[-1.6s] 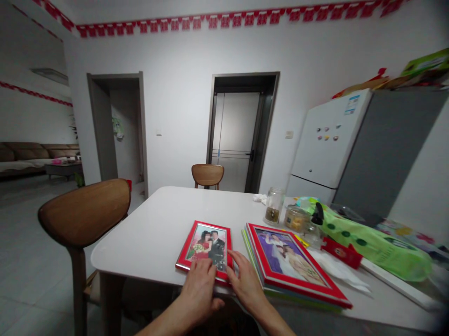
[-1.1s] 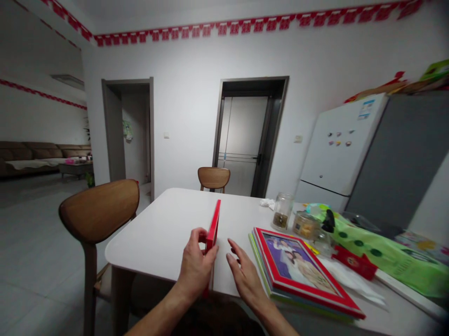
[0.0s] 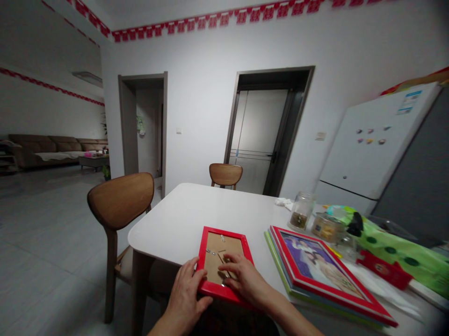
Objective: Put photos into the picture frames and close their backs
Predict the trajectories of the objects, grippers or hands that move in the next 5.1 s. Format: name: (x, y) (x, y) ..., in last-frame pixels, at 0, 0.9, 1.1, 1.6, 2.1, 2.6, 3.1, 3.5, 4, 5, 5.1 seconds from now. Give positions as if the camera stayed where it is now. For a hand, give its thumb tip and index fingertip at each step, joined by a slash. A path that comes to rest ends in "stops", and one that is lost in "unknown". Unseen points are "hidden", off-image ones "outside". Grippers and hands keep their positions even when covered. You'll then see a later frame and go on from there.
red picture frame: (226, 263) (226, 263) (226, 264) (228, 267) (227, 265) (229, 269) (230, 271) (231, 266) (236, 279) (245, 259) (246, 257)
brown frame backing board: (224, 259) (226, 259) (227, 261) (229, 266) (227, 265) (226, 267) (223, 268) (229, 262) (225, 247) (183, 257) (183, 257)
left hand: (205, 297)/(208, 271) (217, 296)/(217, 276) (216, 298)/(215, 282) (217, 298)/(216, 279) (218, 298)/(217, 274) (221, 304)/(218, 283) (222, 308)/(219, 281) (223, 300)/(221, 278) (205, 247)/(203, 236) (252, 281)/(240, 250) (251, 273)/(242, 242)
right hand: (227, 280)/(218, 271) (213, 252)/(211, 249) (210, 245)/(209, 247) (245, 260)/(238, 257) (243, 256)/(238, 258) (232, 244)/(230, 249) (226, 244)/(223, 235) (232, 264)/(228, 250) (224, 247)/(223, 236) (257, 249)/(262, 233) (253, 245)/(260, 229)

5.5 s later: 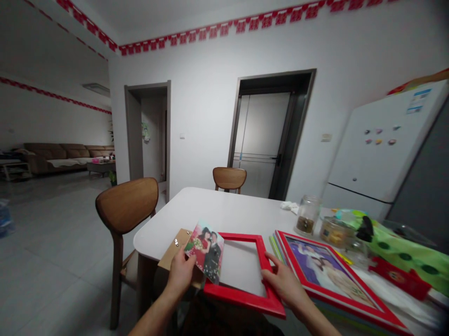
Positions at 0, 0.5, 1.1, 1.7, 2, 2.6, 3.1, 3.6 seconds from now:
red picture frame: (242, 271) (241, 277) (239, 276) (241, 304) (241, 304) (241, 304) (244, 279) (245, 277)
wedding photo with white backing sheets: (205, 251) (206, 261) (207, 260) (201, 230) (235, 254) (236, 259) (250, 266) (242, 265)
left hand: (197, 253)/(198, 245) (189, 270)/(189, 260) (204, 282)/(211, 263) (189, 234)/(193, 234) (223, 261)/(223, 256) (235, 276)/(231, 264) (234, 312)/(227, 273) (233, 317)/(231, 288)
right hand: (263, 268)/(264, 252) (265, 278)/(262, 265) (263, 277)/(260, 267) (245, 266)/(241, 256) (250, 249)/(250, 243) (244, 256)/(247, 246) (259, 259)/(251, 243) (250, 257)/(245, 249)

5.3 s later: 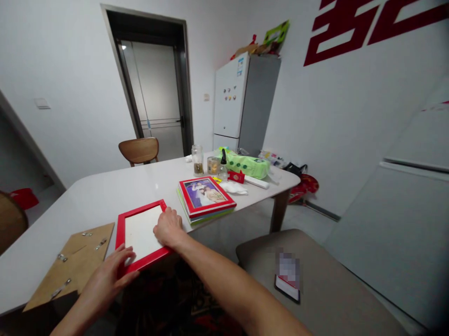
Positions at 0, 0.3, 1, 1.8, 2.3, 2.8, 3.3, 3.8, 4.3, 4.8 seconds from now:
red picture frame: (145, 234) (144, 237) (132, 243) (137, 239) (132, 240) (128, 241) (130, 244) (134, 244) (133, 246) (132, 253)
brown frame backing board: (74, 264) (74, 264) (95, 238) (142, 236) (137, 237) (134, 237) (136, 240) (140, 241) (139, 242) (139, 251)
wedding photo with white backing sheets: (145, 232) (143, 235) (133, 236) hidden hidden hidden hidden hidden hidden hidden
left hand: (136, 268)/(135, 255) (112, 279)/(112, 255) (105, 249)/(115, 230) (157, 255)/(160, 241) (135, 278)/(134, 257) (131, 276)/(130, 253) (130, 280)/(129, 255) (129, 284)/(127, 257) (130, 291)/(130, 262) (132, 300)/(130, 276)
right hand: (156, 227)/(162, 219) (152, 227)/(158, 220) (97, 255)/(99, 233) (162, 248)/(161, 236) (153, 246)/(152, 241) (136, 266)/(133, 264) (144, 249)/(138, 244) (152, 229)/(156, 233) (124, 245)/(122, 251) unknown

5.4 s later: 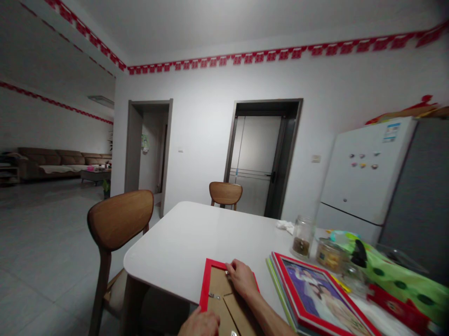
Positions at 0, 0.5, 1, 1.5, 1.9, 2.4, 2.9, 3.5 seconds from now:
red picture frame: (230, 299) (228, 301) (229, 293) (254, 252) (327, 285) (324, 293) (244, 239) (239, 235)
brown frame backing board: (229, 301) (228, 301) (230, 291) hidden hidden hidden hidden hidden
wedding photo with white backing sheets: hidden hidden hidden (256, 245) (326, 282) (323, 289) (244, 236) (239, 233)
stack of red and green picture frames: (319, 301) (319, 301) (319, 301) (319, 301) (319, 301) (326, 314) (244, 249) (238, 248)
right hand: (229, 263)/(231, 270) (245, 279)/(241, 276) (258, 275)/(256, 269) (270, 270)/(267, 258) (371, 303)/(360, 290) (365, 314)/(356, 305) (264, 248)/(265, 244) (273, 247)/(272, 244)

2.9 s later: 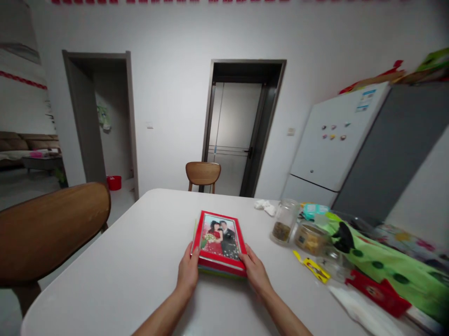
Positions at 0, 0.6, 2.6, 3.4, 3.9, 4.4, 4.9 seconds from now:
red picture frame: (220, 239) (214, 235) (214, 235) (213, 238) outside outside (209, 252)
wedding photo with white backing sheets: (220, 236) (214, 232) (214, 232) (213, 235) outside outside (208, 249)
stack of red and green picture frames: (219, 261) (212, 258) (216, 261) (212, 268) (211, 257) stops
white wiping tissue: (365, 313) (365, 313) (366, 315) (376, 326) stops
left hand: (201, 246)/(200, 240) (186, 244)/(185, 239) (190, 246)/(187, 238) (188, 264)/(184, 247) (252, 294)/(207, 191) (196, 218)/(222, 275) (193, 241)/(210, 271)
right hand: (244, 252)/(244, 242) (255, 252)/(252, 243) (364, 322)/(356, 306) (241, 243)/(240, 235) (249, 291)/(276, 199) (258, 230)/(247, 282) (212, 249)/(214, 252)

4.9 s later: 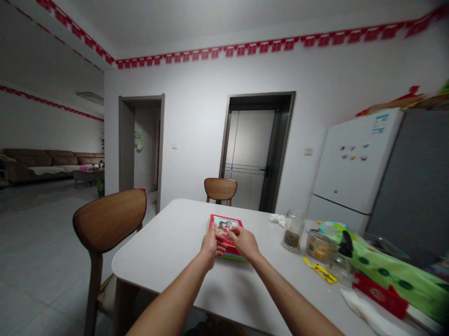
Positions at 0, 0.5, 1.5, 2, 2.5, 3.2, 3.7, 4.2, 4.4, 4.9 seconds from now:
red picture frame: (227, 230) (227, 245) (239, 307) (240, 310) (238, 310) stops
wedding photo with white backing sheets: (226, 227) (228, 244) hidden hidden hidden hidden hidden hidden hidden hidden
left hand: (216, 220)/(227, 240) (221, 247)/(222, 247) outside/(265, 335) (217, 310)/(214, 281) (211, 304)/(210, 279) (210, 304)/(208, 279) (210, 303)/(209, 280) (210, 302)/(211, 283) stops
right hand: (229, 231)/(230, 235) (226, 264)/(223, 254) (263, 302)/(256, 287) (260, 305)/(254, 291) (253, 293)/(248, 288) (225, 275)/(226, 276) (228, 274)/(226, 269) outside/(233, 332) (237, 328)/(230, 329) (235, 327)/(229, 320)

